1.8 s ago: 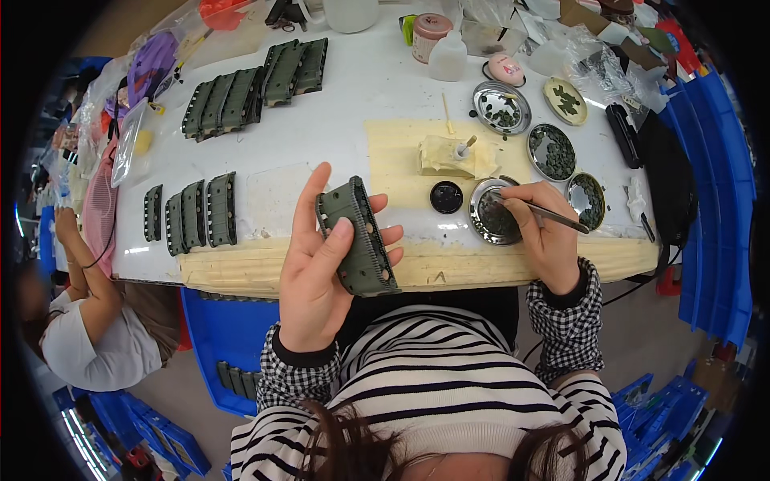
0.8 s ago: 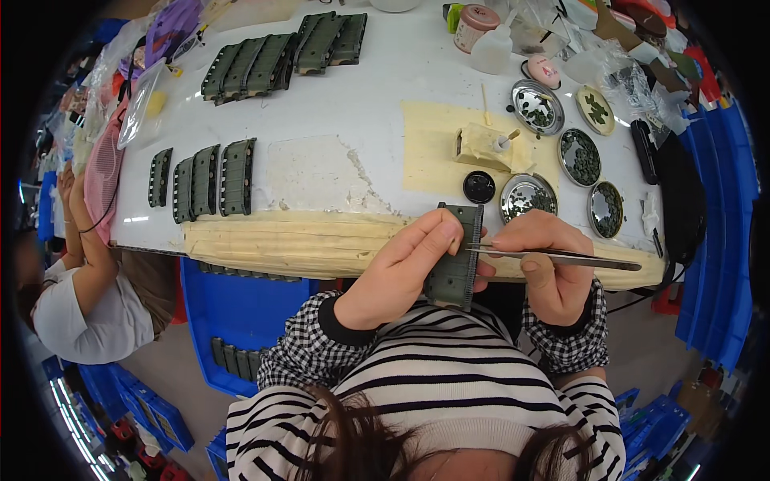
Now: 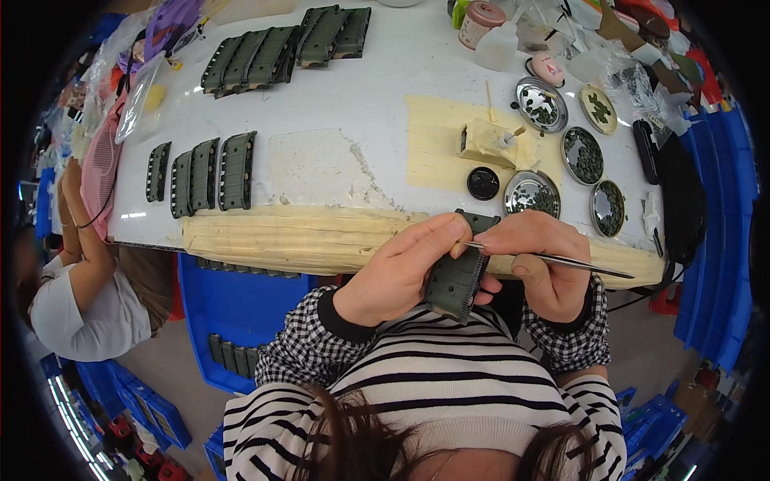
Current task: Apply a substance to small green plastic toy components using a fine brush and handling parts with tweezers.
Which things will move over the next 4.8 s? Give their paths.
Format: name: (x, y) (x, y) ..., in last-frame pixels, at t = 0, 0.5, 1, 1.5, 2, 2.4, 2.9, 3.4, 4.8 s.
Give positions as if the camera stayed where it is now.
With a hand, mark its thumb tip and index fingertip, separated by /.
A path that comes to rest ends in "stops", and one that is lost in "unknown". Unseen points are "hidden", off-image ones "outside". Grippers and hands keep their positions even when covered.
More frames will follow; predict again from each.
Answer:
green camouflage toy tank hull: (460, 266) (457, 257) (402, 220) (399, 220) (399, 218) (401, 217) (410, 219) stops
metal tweezers: (550, 259) (554, 252) (546, 206) (552, 208) (543, 203) (561, 223) (552, 260) (543, 259) (530, 285)
left hand: (452, 215)/(458, 253) (452, 225)/(475, 211) (419, 233)/(418, 180) (402, 212)/(401, 180) (397, 209)/(399, 181) (398, 206)/(399, 179) (399, 208)/(414, 182) stops
right hand: (498, 260)/(491, 243) (516, 247)/(500, 233) (516, 192)/(506, 186) (521, 190)/(511, 187) (513, 187)/(505, 184) (535, 204)/(517, 199) (514, 251)/(491, 238) (507, 255)/(488, 240) (486, 272)/(483, 255)

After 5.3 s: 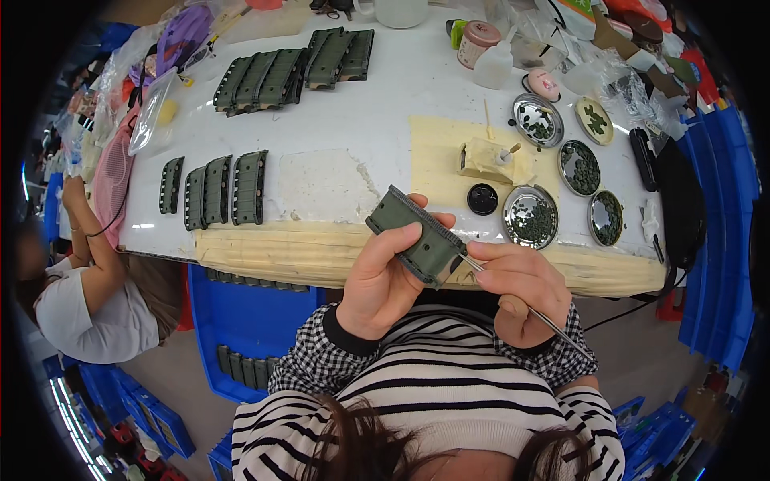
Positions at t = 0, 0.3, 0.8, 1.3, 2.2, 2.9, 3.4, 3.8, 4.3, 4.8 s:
green camouflage toy tank hull: (416, 236) (414, 238) (406, 228) (428, 233) (451, 241) (443, 235) (424, 219) (419, 215) (420, 208) (420, 207)
metal tweezers: (527, 305) (528, 304) (571, 226) (565, 223) (547, 266) (548, 248) (541, 220) (538, 220) (528, 280) (524, 283)
left hand: (405, 227)/(417, 198) (403, 229)/(414, 198) (408, 222)/(410, 189) (426, 225)/(430, 195) (451, 230)/(463, 237) (455, 238)/(462, 241) (409, 221)/(388, 156) (398, 211)/(383, 160) stops
right hand: (483, 290)/(483, 275) (483, 284)/(482, 272) (545, 214)/(540, 207) (537, 212)/(536, 207) (515, 257)/(497, 246) (520, 238)/(493, 235) (515, 205)/(502, 204) (510, 206)/(501, 204) (488, 271)/(475, 255) (481, 273)/(472, 254)

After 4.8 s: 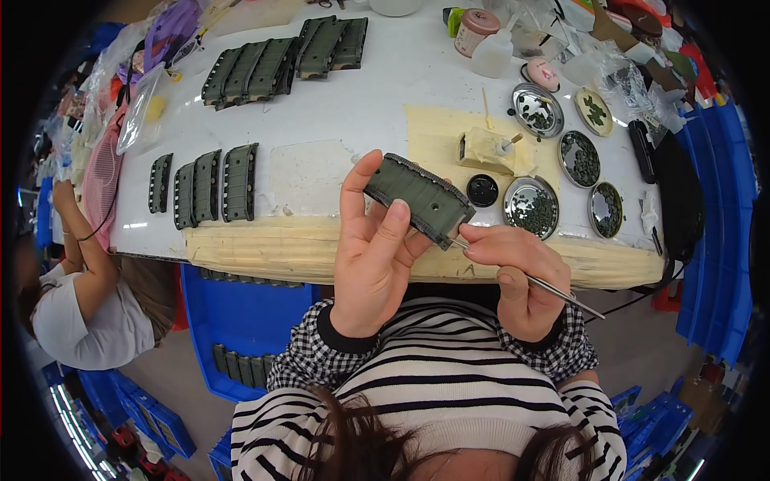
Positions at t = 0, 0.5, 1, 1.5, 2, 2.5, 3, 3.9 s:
green camouflage toy tank hull: (419, 200) (421, 202) (423, 202) (424, 203) (417, 187) (400, 141) (417, 171) (413, 188)
metal tweezers: (528, 278) (524, 293) (523, 300) (519, 304) (574, 289) (566, 288) (546, 284) (525, 295)
right hand: (484, 268)/(474, 249) (476, 279)/(472, 259) (478, 282)/(477, 260) (471, 285)/(473, 263) (580, 310)/(538, 244) (553, 291)/(526, 239) (492, 284)/(498, 228) (482, 272)/(477, 225)

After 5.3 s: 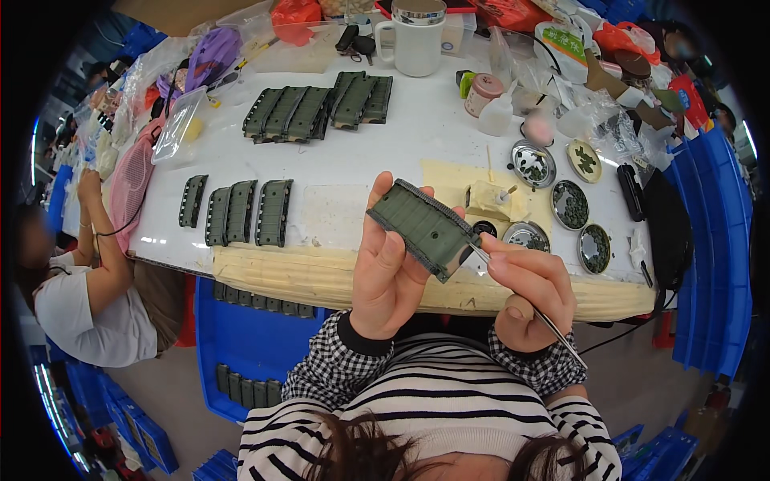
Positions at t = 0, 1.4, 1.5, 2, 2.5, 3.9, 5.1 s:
green camouflage toy tank hull: (423, 228) (420, 214) (419, 197) (428, 193) hidden (457, 283) (456, 279)
metal tweezers: (529, 305) (547, 284) (553, 288) (548, 294) (541, 282) (587, 220) (600, 251)
left hand: (391, 233)/(387, 174) (365, 203)/(404, 179) (365, 189)/(413, 186) (380, 180)/(431, 185) unknown
right hand: (487, 297)/(491, 263) (532, 298)/(519, 244) (535, 304)/(522, 247) (522, 297)/(517, 249) (513, 280)/(510, 238) (584, 210)/(585, 200) (565, 232)/(564, 216)

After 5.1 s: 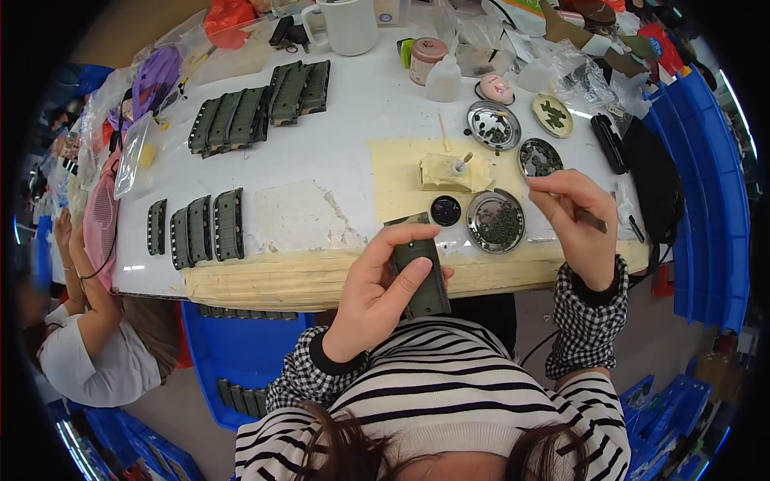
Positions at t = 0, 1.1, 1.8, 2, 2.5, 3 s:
metal tweezers: (580, 214) (499, 319) (496, 279) (494, 285) (510, 297) (582, 213)
left hand: (427, 264)/(427, 221) (425, 251)/(436, 265) (434, 276)/(379, 195) (436, 276)/(383, 196) (438, 273)/(391, 193) (439, 273)/(432, 220)
right hand: (537, 197)/(533, 180) (465, 272)/(450, 247) (469, 240)/(466, 221) (472, 247)/(466, 225) (477, 264)/(469, 234) (567, 209)/(570, 202)

